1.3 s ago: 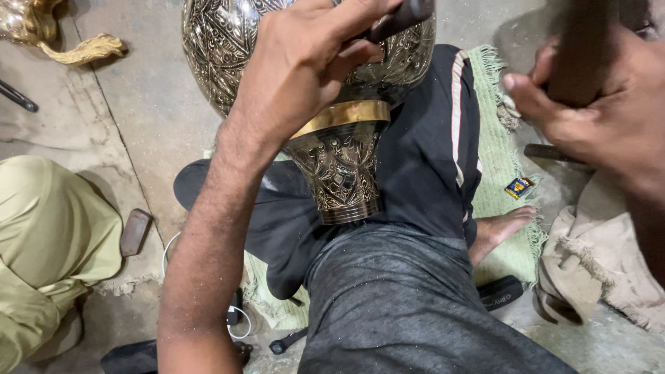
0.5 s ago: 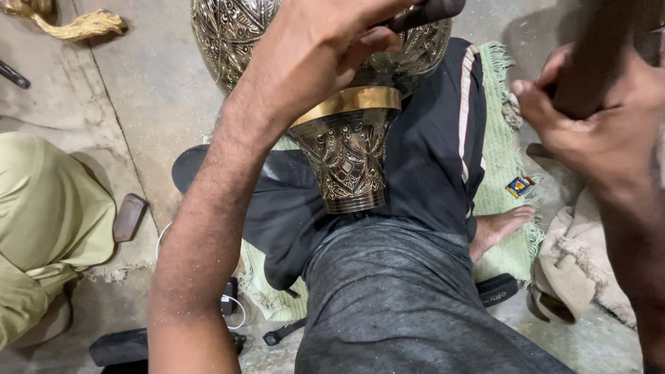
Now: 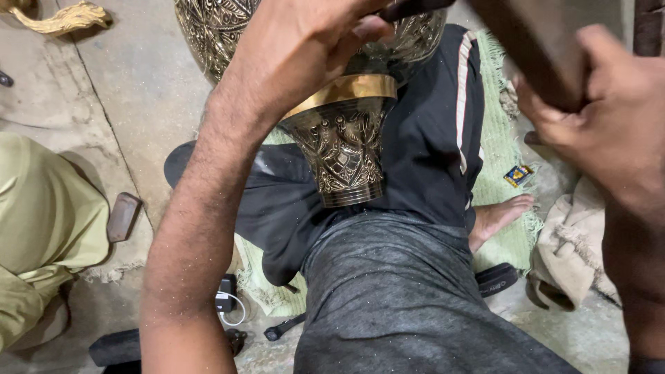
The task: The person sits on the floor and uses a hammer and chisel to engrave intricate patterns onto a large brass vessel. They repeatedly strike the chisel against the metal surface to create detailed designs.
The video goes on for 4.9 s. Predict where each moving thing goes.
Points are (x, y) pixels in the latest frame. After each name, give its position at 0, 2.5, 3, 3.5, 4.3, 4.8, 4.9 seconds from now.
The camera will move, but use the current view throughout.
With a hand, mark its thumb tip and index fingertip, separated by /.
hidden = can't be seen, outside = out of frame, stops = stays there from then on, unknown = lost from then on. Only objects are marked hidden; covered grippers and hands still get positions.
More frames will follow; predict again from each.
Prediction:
dark metal chisel: (400, 10) hidden outside outside hidden hidden hidden
flat wooden mallet stick: (525, 42) (600, 98) (584, 73) (514, 5) outside (279, 9) outside
right hand: (515, 87)/(550, 77) (491, 106)/(506, 117) (474, 120)/(493, 122) (505, 110)/(523, 84) (543, 16)/outside outside outside

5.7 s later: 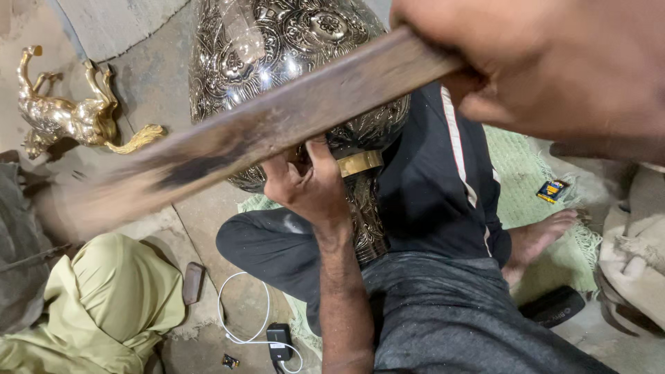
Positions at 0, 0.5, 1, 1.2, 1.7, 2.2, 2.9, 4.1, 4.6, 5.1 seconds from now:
dark metal chisel: hidden hidden hidden hidden hidden hidden (314, 112) (321, 106) (321, 118) (328, 122)
flat wooden mallet stick: (265, 127) (325, 99) (257, 100) (277, 96) (320, 99) (325, 85) (327, 72) (317, 67) (365, 84) (358, 78)
left hand: (307, 125)/(278, 122) (306, 122)/(287, 116) (307, 118)/(285, 108) (306, 120)/(293, 111) (313, 116)/(285, 100) (320, 112)/(296, 97) (330, 108)/(319, 100) (341, 105)/(329, 96) (342, 104)/(329, 94) (346, 103)/(341, 89)
right hand: (445, 78)/(429, 48) (449, 84)/(433, 50) (466, 86)/(450, 43) (455, 86)/(445, 49) (466, 88)/(459, 56) (484, 97)/(481, 67) (489, 109)/(513, 89) (487, 104)/(495, 94) (489, 96)/(491, 89) (491, 99)/(493, 92)

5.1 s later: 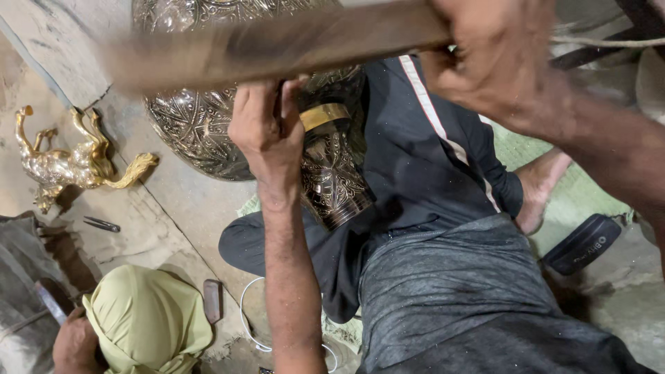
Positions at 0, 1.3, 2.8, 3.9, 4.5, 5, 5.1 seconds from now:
dark metal chisel: (277, 102) (304, 70) (196, 75) (244, 73) hidden hidden hidden
flat wooden mallet stick: (286, 47) (372, 25) (479, 59) (291, 16) (285, 47) (222, 70) (283, 53)
left hand: (290, 78)/(279, 65) (304, 79)/(300, 60) (227, 82)/(195, 65) (258, 83)/(220, 57) (258, 87)/(222, 66) (256, 89)/(231, 79) (258, 93)/(232, 82)
right hand: (428, 30)/(426, 21) (459, 47)/(449, 33) (419, 103)/(431, 103) (452, 52)/outside (414, 57)/outside (416, 54)/(407, 7) (417, 56)/(408, 9)

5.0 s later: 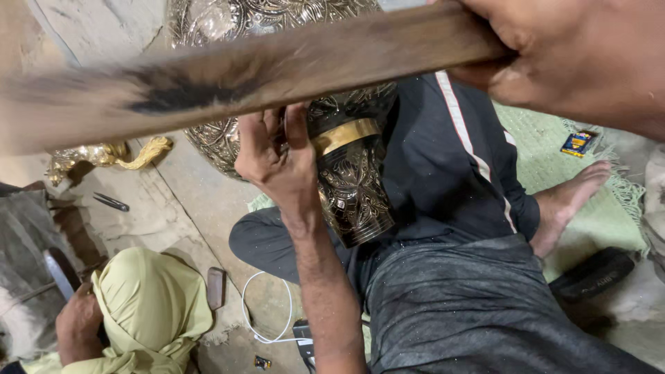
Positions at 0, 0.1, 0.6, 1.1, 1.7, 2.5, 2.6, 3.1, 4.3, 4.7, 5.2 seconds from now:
large engraved brass vase: (286, 26) (286, 26) (286, 26) (286, 26) (286, 26) (286, 26) (286, 26) (286, 26) (286, 26) (286, 26) (254, 123)
dark metal chisel: hidden hidden hidden hidden hidden (273, 112) (274, 111) (273, 119) (211, 227) (307, 226) (321, 224)
flat wooden mallet stick: (260, 75) (323, 62) (266, 111) (318, 94) (331, 108) (338, 130) (320, 131) (315, 167) (540, 162) (496, 198) (496, 198)
left hand: (291, 96)/(269, 85) (292, 100)/(268, 87) (291, 116)/(271, 110) (292, 128)/(279, 119) (318, 114)/(265, 96) (299, 105)/(273, 97) (299, 107)/(275, 102) (304, 111)/(275, 103) (233, 210)/(216, 214) (310, 224)/(309, 218) (316, 222)/(327, 199)
right hand: (461, 77)/(459, 29) (462, 78)/(460, 31) (445, 86)/(439, 36) (455, 85)/(436, 47) (443, 95)/(425, 62) (455, 76)/(453, 51) (453, 81)/(457, 53) (429, 81)/(444, 54) (544, 207)/(559, 178) (463, 211)/(458, 195) (437, 223)/(428, 219)

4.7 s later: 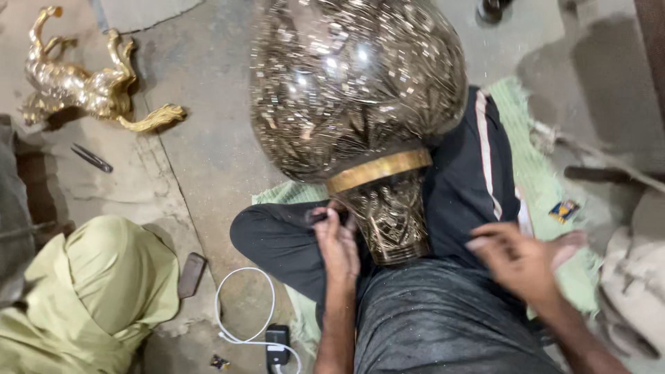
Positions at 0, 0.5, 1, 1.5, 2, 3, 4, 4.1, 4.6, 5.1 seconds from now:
large engraved brass vase: (359, 93) (373, 89) (376, 76) (361, 60) (357, 74) (352, 67) (342, 70) stops
dark metal chisel: (324, 217) (339, 219) (336, 220) (333, 220) (330, 220) hidden (317, 204) (285, 203) (252, 92) (335, 49)
flat wooden mallet stick: (525, 223) (525, 223) (525, 223) (525, 223) (525, 223) (525, 223) (525, 223) (525, 223) (580, 235) (552, 116)
left hand: (328, 216)/(328, 210) (338, 215)/(351, 197) (342, 210)/(377, 182) (324, 212)/(346, 214) (326, 220)/(340, 200) (349, 200)/(383, 178) (310, 203)/(307, 205) (280, 196)/(276, 194) (265, 105)/(243, 70) (341, 67)/(321, 18)
right hand: (482, 247)/(481, 231) (448, 252)/(439, 246) (453, 235)/(456, 243) (414, 232)/(415, 239) (424, 241)/(429, 251) (445, 225)/(438, 234) (508, 224)/(493, 212) (556, 219)/(559, 201) (579, 215)/(580, 222) (630, 192)/(628, 158)

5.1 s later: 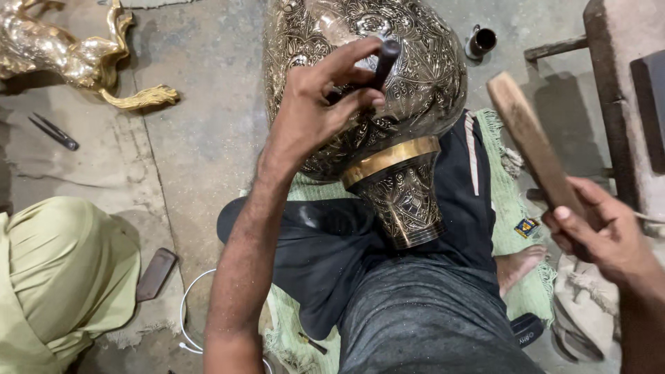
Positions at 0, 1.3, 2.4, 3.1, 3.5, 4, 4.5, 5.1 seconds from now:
dark metal chisel: (380, 71) (387, 81) (378, 87) (374, 90) (372, 91) (326, 123) hidden hidden
flat wooden mallet stick: (538, 151) (547, 59) (486, 63) (488, 73) (447, 77) (508, 70) hidden hidden
left hand: (378, 87)/(377, 42) (379, 99)/(389, 55) (374, 103)/(376, 63) (370, 105)/(371, 73) (370, 110)/(372, 72) (364, 139)/(359, 121) (438, 269)/(455, 254) (430, 282)/(469, 272)
right hand: (561, 214)/(554, 191) (562, 121)/(565, 100) (530, 101)/(534, 83) (523, 103)/(530, 82) (518, 115)/(528, 85) (542, 117)/(551, 109) (556, 114)/(585, 125) (545, 134)/(565, 128)

